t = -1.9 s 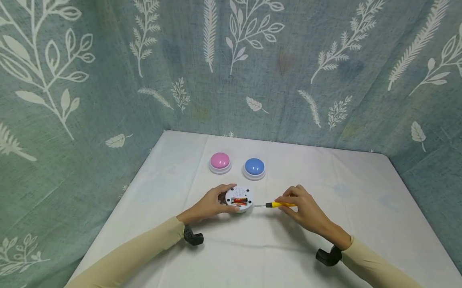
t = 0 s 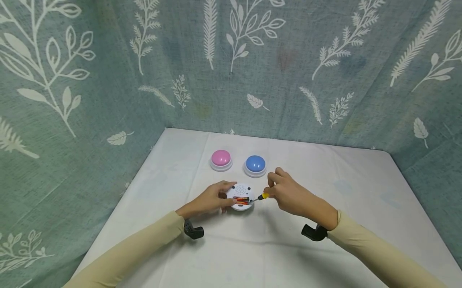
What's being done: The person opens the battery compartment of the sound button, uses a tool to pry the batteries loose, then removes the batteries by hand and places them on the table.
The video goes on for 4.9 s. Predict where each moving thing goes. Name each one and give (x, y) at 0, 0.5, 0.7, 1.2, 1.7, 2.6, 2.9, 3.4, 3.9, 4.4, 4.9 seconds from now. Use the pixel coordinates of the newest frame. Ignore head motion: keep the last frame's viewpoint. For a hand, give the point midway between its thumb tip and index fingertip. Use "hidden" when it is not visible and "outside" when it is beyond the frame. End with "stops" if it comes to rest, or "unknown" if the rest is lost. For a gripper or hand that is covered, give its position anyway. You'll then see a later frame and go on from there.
yellow-handled screwdriver: (266, 195) (266, 195) (267, 195) (268, 196) (269, 197) (269, 203) (273, 199) (287, 193) (322, 194) (345, 205) (349, 215)
right hand: (258, 196) (259, 195) (260, 195) (264, 195) (263, 196) (261, 203) (265, 200) (280, 194) (314, 196) (338, 208) (342, 218)

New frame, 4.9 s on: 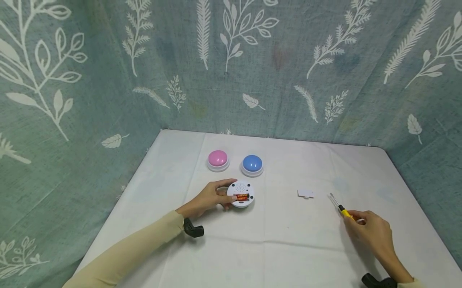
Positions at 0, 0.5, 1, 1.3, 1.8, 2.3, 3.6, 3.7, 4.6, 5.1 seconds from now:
right hand: (339, 215) (336, 218) (333, 214) (328, 205) (298, 196) (271, 195) (239, 197) stops

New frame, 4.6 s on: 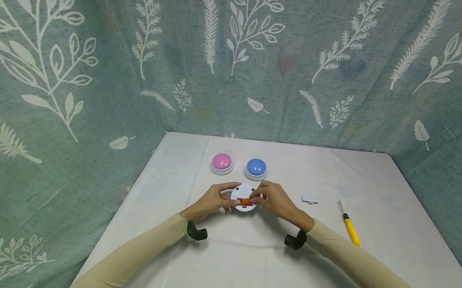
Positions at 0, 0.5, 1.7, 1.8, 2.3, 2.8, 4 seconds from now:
red and black battery: (245, 200) (247, 199) (277, 182) (283, 181) (309, 176) (330, 173) (346, 179)
right hand: (242, 199) (244, 198) (273, 186) (278, 184) (304, 180) (324, 177) (339, 184)

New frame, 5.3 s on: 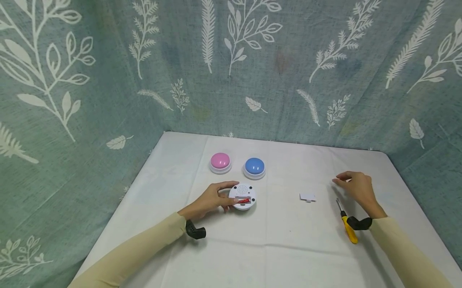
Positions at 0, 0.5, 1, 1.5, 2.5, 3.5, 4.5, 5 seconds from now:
red and black battery: (244, 201) (244, 201) (244, 201) (244, 201) (244, 201) (247, 202) (284, 182) (308, 175)
right hand: (326, 180) (309, 177) (287, 182) (266, 188) (238, 200) (241, 200) (278, 184) (302, 177)

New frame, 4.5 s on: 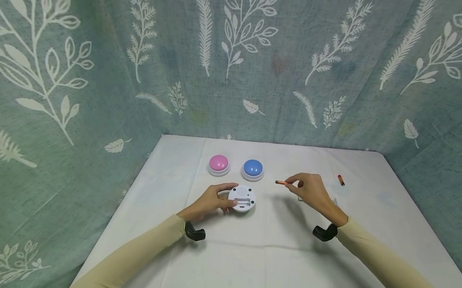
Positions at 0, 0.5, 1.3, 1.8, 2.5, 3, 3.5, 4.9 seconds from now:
red and black battery: (282, 182) (305, 175) (332, 171) (345, 174) (350, 179) stops
right hand: (276, 184) (300, 178) (327, 174) (340, 177) (344, 183) (344, 185) (340, 180) (257, 196)

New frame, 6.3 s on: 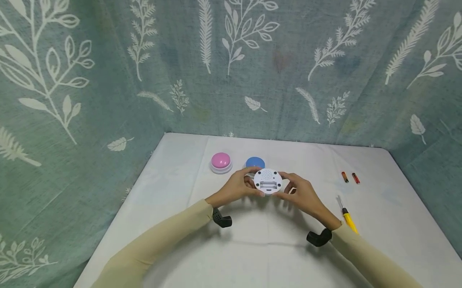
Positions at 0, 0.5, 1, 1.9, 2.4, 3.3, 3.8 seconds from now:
white round sound button: (268, 182) (293, 171) (307, 165) stops
left hand: (254, 181) (278, 170) (292, 165) (296, 164) (293, 163) (253, 165) (241, 166)
right hand: (267, 184) (291, 173) (305, 168) (308, 167) (311, 165) (276, 167) (260, 169)

